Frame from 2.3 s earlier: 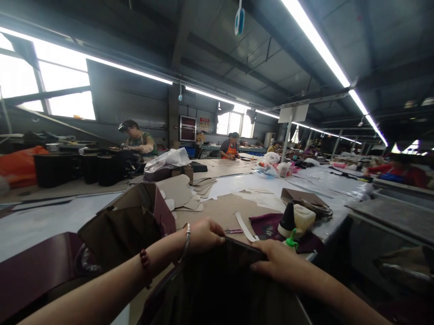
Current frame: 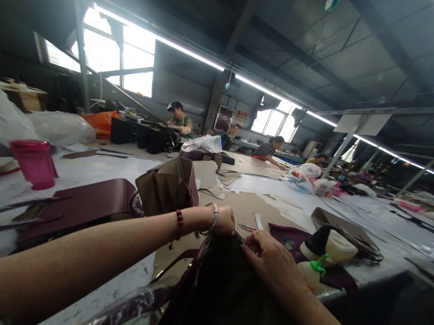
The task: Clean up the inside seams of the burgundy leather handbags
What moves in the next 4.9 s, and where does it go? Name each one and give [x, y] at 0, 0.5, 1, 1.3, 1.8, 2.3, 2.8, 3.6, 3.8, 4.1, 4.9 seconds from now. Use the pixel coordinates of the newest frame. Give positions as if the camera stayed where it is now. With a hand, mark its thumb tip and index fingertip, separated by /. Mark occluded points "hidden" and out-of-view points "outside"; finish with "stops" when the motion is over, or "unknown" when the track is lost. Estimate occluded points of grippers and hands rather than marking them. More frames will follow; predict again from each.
burgundy leather handbag with olive lining: [216, 284] [222, 288] [225, 294] [229, 297] [227, 309] [232, 311] [248, 281] [244, 274] [245, 275] [248, 275] [247, 293]
left hand: [231, 235]/[232, 238] [235, 239]/[235, 242] [239, 241]/[244, 245] [240, 245]/[246, 249] [242, 264]/[247, 257] [247, 258]/[239, 257] [233, 235]/[228, 234] [239, 241]/[234, 239] [240, 243]/[234, 239] [241, 243]/[234, 240] [232, 231]/[228, 230]
right hand: [248, 246]/[249, 250] [248, 246]/[247, 251] [254, 249]/[254, 256] [250, 260]/[248, 254] [256, 265]/[253, 277] [271, 294]/[262, 294] [243, 286]/[240, 280] [239, 264]/[229, 256] [240, 266]/[231, 261] [240, 266]/[233, 263] [264, 238]/[260, 243]

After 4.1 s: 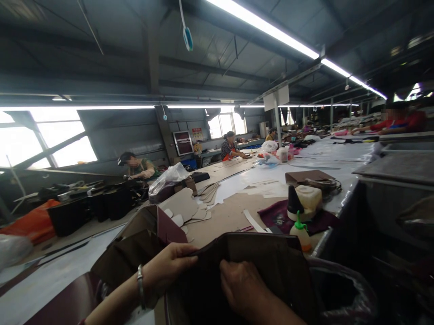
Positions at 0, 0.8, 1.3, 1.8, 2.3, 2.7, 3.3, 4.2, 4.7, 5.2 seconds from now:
burgundy leather handbag with olive lining: [234, 283] [234, 303] [234, 288] [240, 281] [236, 282] [234, 284] [248, 275] [244, 293] [246, 297] [236, 290]
left hand: [204, 262]/[208, 260] [197, 255]/[200, 254] [205, 244]/[207, 244] [205, 242]/[208, 240] [197, 255]/[205, 251] [198, 257]/[206, 253] [223, 241]/[224, 252] [223, 248]/[223, 258] [212, 264]/[211, 259] [203, 257]/[206, 257]
right hand: [230, 278]/[224, 280] [232, 238]/[234, 244] [240, 236]/[241, 248] [248, 245]/[247, 244] [223, 253]/[221, 259] [222, 253]/[212, 241] [224, 258]/[215, 253] [241, 247]/[235, 236] [238, 239]/[237, 243] [234, 238]/[234, 245]

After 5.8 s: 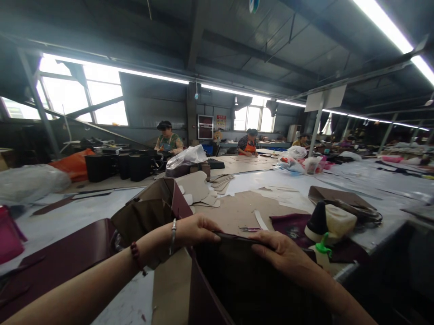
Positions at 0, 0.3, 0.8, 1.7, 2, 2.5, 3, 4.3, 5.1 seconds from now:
burgundy leather handbag with olive lining: [248, 285] [243, 282] [244, 286] [229, 278] [233, 280] [234, 291] [244, 289] [255, 285] [258, 283]
left hand: [222, 243]/[228, 242] [222, 240]/[226, 241] [216, 244]/[218, 247] [218, 249]/[217, 246] [218, 243]/[221, 245] [224, 253]/[217, 250] [230, 243]/[229, 246] [235, 233]/[226, 237] [238, 235]/[228, 239]
right hand: [253, 247]/[242, 238] [252, 249]/[243, 237] [251, 247]/[246, 237] [227, 237]/[231, 245] [230, 237]/[236, 245] [231, 240]/[234, 246] [249, 248]/[243, 244] [251, 261]/[252, 270] [256, 267]/[252, 271]

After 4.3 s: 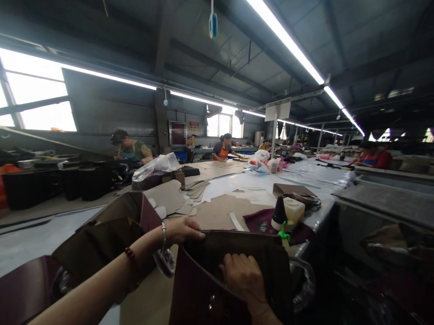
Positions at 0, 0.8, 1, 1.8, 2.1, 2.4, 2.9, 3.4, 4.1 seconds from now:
burgundy leather handbag with olive lining: [229, 282] [232, 279] [232, 278] [230, 275] [229, 278] [229, 286] [230, 289] [233, 289] [211, 295]
left hand: [208, 238]/[200, 243] [210, 239]/[203, 244] [209, 239]/[202, 244] [210, 241]/[203, 245] [208, 243]/[200, 247] [206, 246]/[201, 249] [205, 244]/[201, 248] [205, 244]/[201, 247] [182, 255]/[185, 259]
right hand: [225, 261]/[227, 270] [231, 265]/[227, 271] [231, 265]/[227, 271] [232, 264]/[226, 270] [223, 279]/[231, 279] [233, 240]/[234, 240] [229, 235]/[223, 236] [232, 228]/[225, 223] [196, 247]/[196, 245]

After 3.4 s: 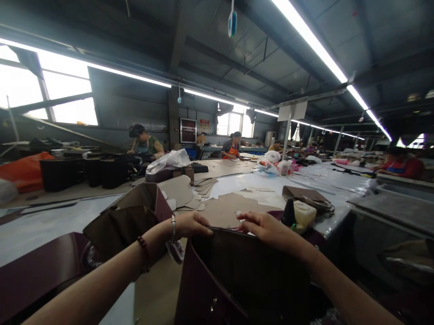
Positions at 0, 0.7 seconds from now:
burgundy leather handbag with olive lining: [241, 280] [220, 282]
left hand: [215, 235]/[211, 238] [194, 243]/[197, 247]
right hand: [242, 223]/[235, 218] [207, 237]/[207, 236]

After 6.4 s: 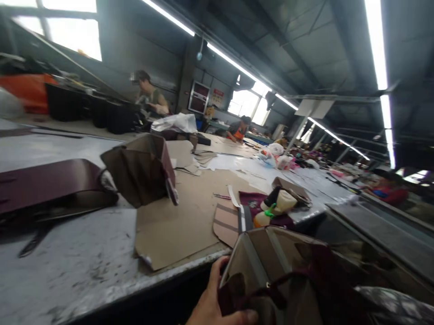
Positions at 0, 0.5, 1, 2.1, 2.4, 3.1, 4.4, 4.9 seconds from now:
burgundy leather handbag with olive lining: [288, 280] [149, 230] [172, 231] [155, 232] [154, 230] outside outside outside
left hand: [246, 304]/[232, 256] [91, 262]/[102, 213] [112, 257]/[129, 209] [169, 240]/[163, 234] [158, 229]/[161, 228] [106, 246]/[115, 261] [115, 267]/[104, 274] [125, 267]/[115, 275]

